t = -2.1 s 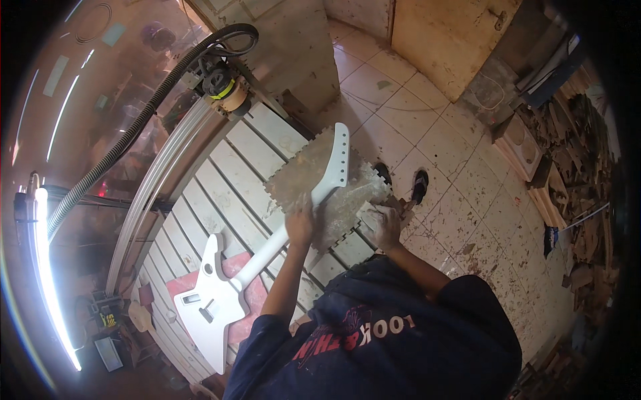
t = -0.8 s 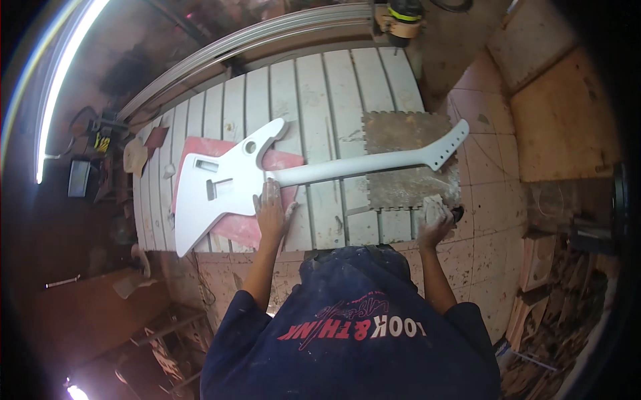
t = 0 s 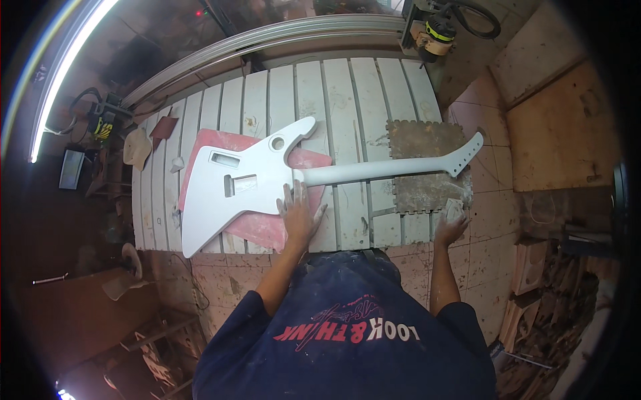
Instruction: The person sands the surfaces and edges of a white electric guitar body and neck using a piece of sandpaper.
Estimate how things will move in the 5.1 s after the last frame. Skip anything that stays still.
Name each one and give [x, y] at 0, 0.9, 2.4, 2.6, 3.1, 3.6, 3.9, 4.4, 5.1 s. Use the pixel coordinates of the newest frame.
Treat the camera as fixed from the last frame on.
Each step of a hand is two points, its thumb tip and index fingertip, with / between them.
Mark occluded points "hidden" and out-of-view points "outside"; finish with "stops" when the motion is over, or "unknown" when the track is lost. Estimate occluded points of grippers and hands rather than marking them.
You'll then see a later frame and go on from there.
white electric guitar: [288, 178] [288, 178] [288, 178] [288, 178] [284, 175] [277, 175] stops
folded piece of sandpaper: [454, 208] [449, 212] [445, 213] [446, 213] [413, 191] [398, 194] [386, 172] [334, 180] [345, 171]
brown foam puzzle mat: [429, 166] [429, 166] [429, 166] [429, 166] [429, 166] [404, 171] [383, 169] stops
left hand: [324, 206]/[300, 184] [323, 199]/[300, 177] [355, 206]/[332, 176] [385, 207]/[372, 170] [321, 185]/[314, 163] [316, 188]/[309, 166] stops
right hand: [445, 213]/[462, 212] [439, 215]/[458, 215] [436, 216]/[453, 219] [437, 215]/[454, 218] [408, 195]/[422, 188] [388, 199]/[408, 192] [373, 177]/[387, 170] [343, 184]/[354, 173] [341, 184]/[347, 169]

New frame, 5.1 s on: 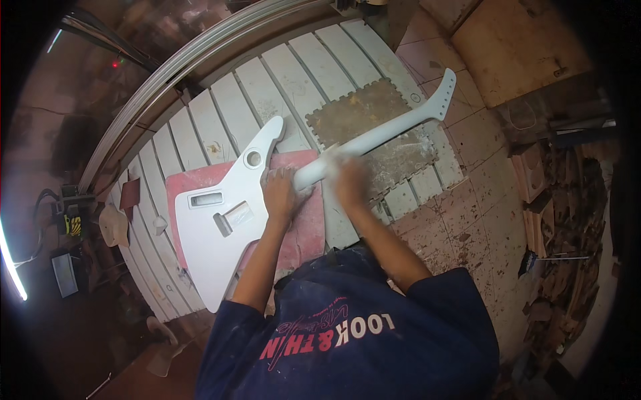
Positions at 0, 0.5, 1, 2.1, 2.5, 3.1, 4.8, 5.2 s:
folded piece of sandpaper: [333, 157] [333, 160] [370, 133] [328, 149] [313, 168] [310, 172] [315, 180] [305, 177]
right hand: [334, 171]/[334, 154] [328, 177]/[329, 159] [355, 149]/[364, 134] [320, 166]/[323, 147] [310, 186]/[312, 167] [308, 185]/[311, 165] [332, 168]/[337, 155] [320, 173]/[323, 161]

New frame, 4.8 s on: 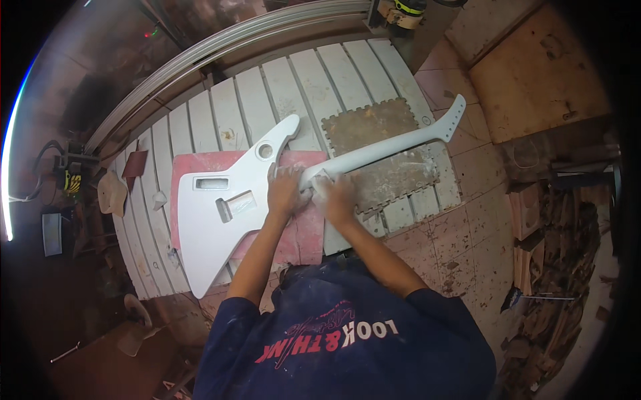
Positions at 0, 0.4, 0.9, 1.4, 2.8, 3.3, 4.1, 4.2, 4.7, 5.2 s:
white electric guitar: [268, 185] [269, 186] [269, 185] [284, 187] stops
folded piece of sandpaper: [322, 183] [312, 178] [308, 178] [447, 176] [445, 183] [447, 182] [448, 184] [447, 181] stops
left hand: [309, 190]/[303, 167] [306, 192]/[300, 168] [302, 191]/[296, 169] [327, 180]/[306, 163] [354, 188]/[323, 174] [362, 186]/[326, 170] [329, 173]/[293, 164] [326, 172]/[292, 162] [285, 184]/[251, 184] [270, 203]/[238, 205]
right hand: [339, 175]/[347, 163] [328, 177]/[333, 166] [312, 180]/[315, 170] [439, 177]/[451, 166] [437, 187]/[451, 177] [438, 187]/[451, 177] stops

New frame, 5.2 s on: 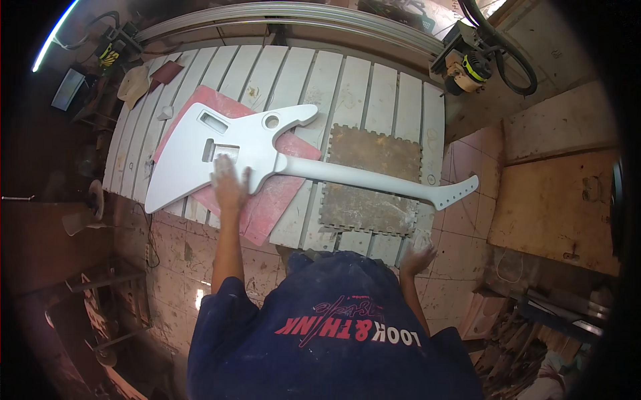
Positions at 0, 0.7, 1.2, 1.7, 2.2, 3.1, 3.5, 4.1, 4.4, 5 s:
white electric guitar: [268, 161] [268, 161] [268, 161] [270, 158] [254, 163] [268, 159] stops
folded piece of sandpaper: [422, 241] [411, 216] [325, 211] [265, 170] [255, 137] [255, 176] [250, 180] [254, 121] [251, 128] [245, 182]
left hand: [250, 169]/[224, 155] [345, 194]/[338, 176] [310, 204]/[310, 188] [230, 133]/[207, 120] [237, 136]/[225, 123] [234, 136]/[223, 127] stops
right hand: [413, 243]/[429, 241] [413, 219]/[414, 208] [330, 194]/[311, 192] [264, 173]/[263, 158] [254, 158]/[251, 141] [256, 171]/[253, 156] [250, 177]/[247, 165] [251, 145]/[248, 132] [251, 143]/[247, 131] [248, 182]/[242, 167]

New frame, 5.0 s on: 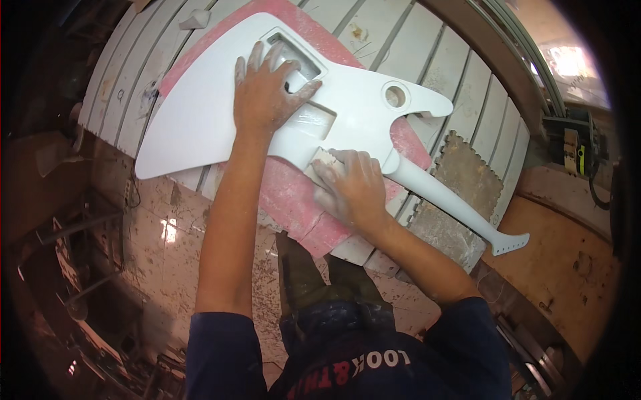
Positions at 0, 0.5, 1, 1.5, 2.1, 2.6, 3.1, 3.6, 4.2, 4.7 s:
white electric guitar: [363, 135] [357, 139] [362, 141] [364, 135] [367, 136] [364, 141] [367, 143] [368, 143] [367, 143] [375, 141]
folded piece of sandpaper: [322, 166] [343, 109] [355, 96] [323, 160] [395, 128] [290, 102] [265, 87] [196, 141] [248, 41] [279, 39]
left hand: [316, 84]/[295, 65] [321, 86]/[299, 63] [322, 85]/[300, 63] [319, 89]/[295, 68] [263, 92]/[239, 64] [181, 119]/[169, 129] [183, 112]/[184, 127] stops
right hand: [325, 166]/[325, 142] [342, 118]/[348, 97] [339, 122]/[345, 98] [320, 170]/[320, 140] [375, 132]/[390, 116] [280, 119]/[294, 98] [254, 103]/[258, 86] [204, 136]/[200, 120] [238, 60]/[242, 45] [267, 48]/[278, 28]

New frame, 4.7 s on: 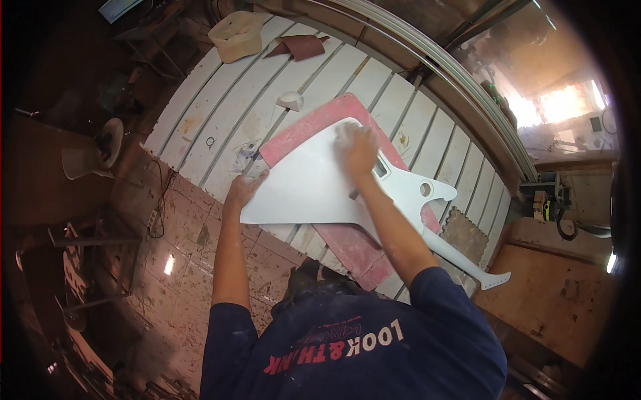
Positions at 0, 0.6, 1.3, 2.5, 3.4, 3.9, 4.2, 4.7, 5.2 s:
white electric guitar: [403, 214] [397, 212] [386, 213] [392, 211] [395, 211] stops
folded piece of sandpaper: [347, 136] [380, 191] [398, 181] [385, 232] [413, 196] [370, 227] [450, 224] [442, 242] [442, 243]
left hand: [267, 174]/[256, 187] [259, 171]/[249, 188] [255, 170]/[242, 186] [252, 167]/[237, 184] [254, 166]/[239, 180] [252, 168]/[236, 181] [264, 177]/[242, 169] [400, 266]/[411, 236] [284, 186]/[250, 171]
right hand: [337, 141]/[346, 127] [379, 193]/[387, 178] [407, 183]/[422, 173] [385, 240]/[390, 223] [401, 211]/[406, 199] [374, 230]/[374, 220] [445, 221]/[453, 217] [436, 241]/[448, 241] [434, 241]/[448, 241]

